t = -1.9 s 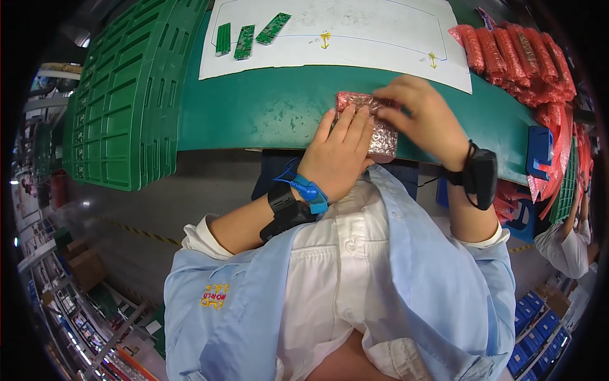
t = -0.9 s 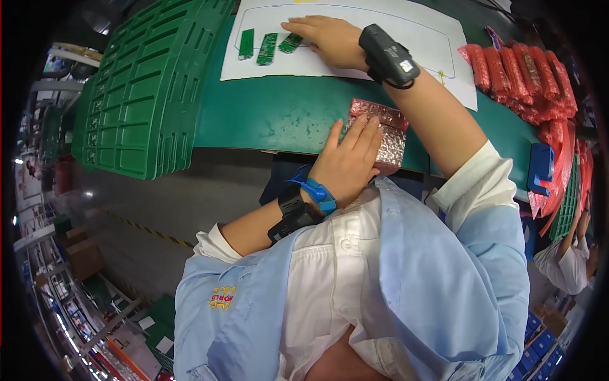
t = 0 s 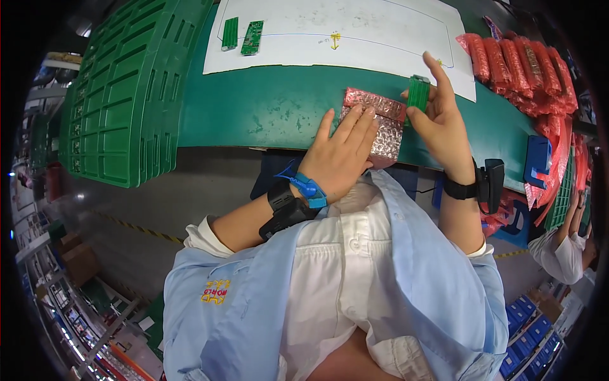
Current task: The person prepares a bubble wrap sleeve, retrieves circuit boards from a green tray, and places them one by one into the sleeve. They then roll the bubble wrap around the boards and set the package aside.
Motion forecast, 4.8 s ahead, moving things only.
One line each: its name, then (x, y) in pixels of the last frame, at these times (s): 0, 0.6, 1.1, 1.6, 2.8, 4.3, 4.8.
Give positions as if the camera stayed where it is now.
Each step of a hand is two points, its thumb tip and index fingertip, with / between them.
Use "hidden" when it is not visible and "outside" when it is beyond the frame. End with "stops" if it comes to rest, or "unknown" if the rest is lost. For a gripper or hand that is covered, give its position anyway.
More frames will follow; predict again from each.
pink bubble wrap sleeve: (380, 129) (377, 128) (379, 130) (380, 133) (370, 115) (381, 134) (384, 142)
green circuit board: (418, 97) (367, 93) (369, 98) (373, 102) (361, 85) hidden hidden
green circuit board: (252, 37) (252, 37) (252, 37) (252, 37) (252, 37) (257, 50) (262, 39)
right hand: (412, 99)/(407, 70) (393, 99)/(396, 92) (394, 97)/(397, 85) (385, 113)/(383, 90) (380, 90)/(384, 85) (269, 50)/(256, 34) (260, 49)/(268, 36)

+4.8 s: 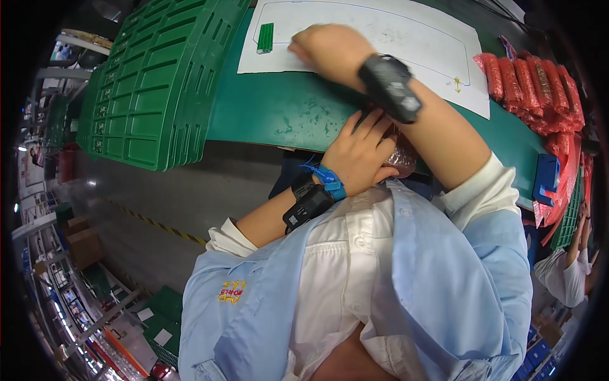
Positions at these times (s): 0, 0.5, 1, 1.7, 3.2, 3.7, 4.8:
pink bubble wrap sleeve: (402, 152) (398, 135) stops
green circuit board: (294, 48) (396, 107) (400, 108) (392, 106) hidden hidden hidden
right hand: (291, 57)/(299, 45) (415, 109)/(416, 98) (416, 108)/(417, 99) (407, 106)/(417, 104) (408, 116)/(400, 105) (310, 41)/(306, 21) (416, 117)/(410, 94)

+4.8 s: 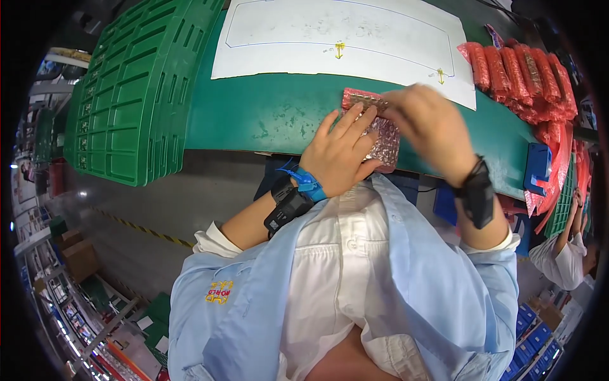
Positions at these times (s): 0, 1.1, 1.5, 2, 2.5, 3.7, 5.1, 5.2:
pink bubble wrap sleeve: (381, 130) (382, 141) (380, 135) (379, 134) (381, 134) (378, 129) (372, 129) (366, 117)
green circuit board: hidden (376, 106) (368, 100) (362, 101) (372, 107) hidden hidden hidden
right hand: (399, 113)/(392, 89) (386, 108)/(380, 91) (383, 103)/(379, 90) (380, 105)/(372, 89) (393, 112)/(390, 101) (387, 112)/(386, 101) (396, 123)/(392, 110) (383, 130)/(377, 116)

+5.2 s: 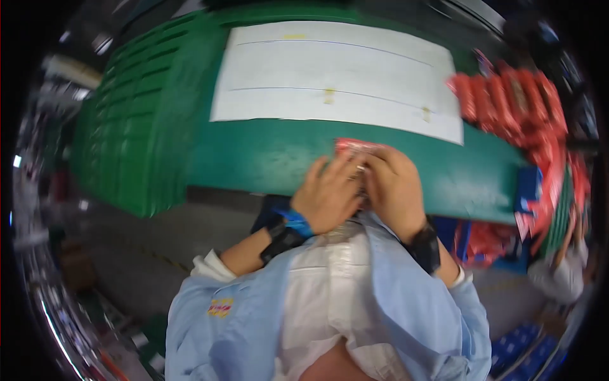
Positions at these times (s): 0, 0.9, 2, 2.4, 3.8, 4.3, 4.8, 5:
pink bubble wrap sleeve: (356, 160) (360, 168) stops
bunch of green circuit boards: hidden (95, 178) (101, 158) (99, 158) (106, 124) (103, 126) (102, 129) (96, 126)
left hand: (357, 199)/(360, 177) (88, 178)/(86, 172) (95, 167)/(98, 152) (93, 161)/(94, 151) (104, 128)/(106, 114) (103, 136)/(105, 121) (102, 138)/(102, 123) (99, 134)/(98, 121)
right hand: (371, 173)/(365, 160) (380, 168)/(379, 150) stops

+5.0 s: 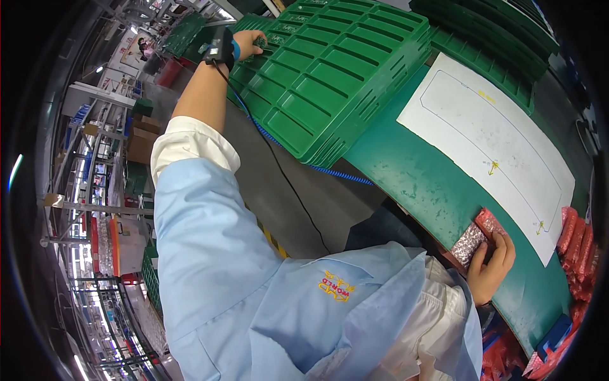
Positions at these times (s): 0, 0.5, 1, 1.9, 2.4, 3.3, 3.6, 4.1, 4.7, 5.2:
bunch of green circuit boards: (259, 46) (271, 49) (264, 53) (455, 103) (452, 123) stops
green circuit board: hidden hidden hidden hidden hidden (284, 29) (280, 30) (404, 183) (492, 223) (526, 231)
left hand: (258, 54)/(263, 43) (264, 59)/(275, 44) (261, 64)/(267, 48) (466, 101)/(449, 94) (379, 11)/outside (284, 38)/(271, 24) (276, 32)/(267, 27) (388, 143)/(391, 142) (471, 226)/(481, 209) (461, 252)/(482, 234)

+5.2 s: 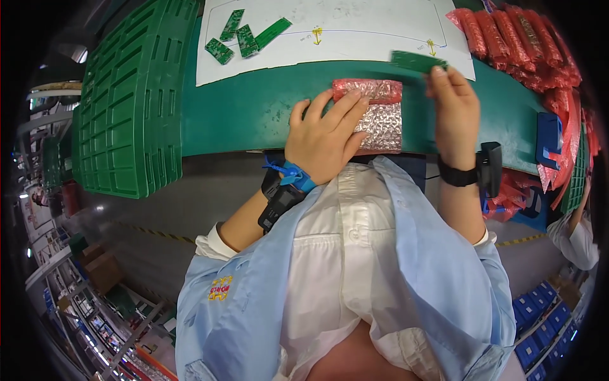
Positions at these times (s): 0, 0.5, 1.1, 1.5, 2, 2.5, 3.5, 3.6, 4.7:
green circuit board: (418, 62) (369, 88) (395, 73) (400, 77) (377, 95) (372, 90) (364, 90) stops
right hand: (429, 72)/(421, 62) (383, 94)/(385, 74) (400, 90)/(399, 72) (407, 79)/(401, 56) (391, 96)/(384, 68) (384, 100)/(377, 82) stops

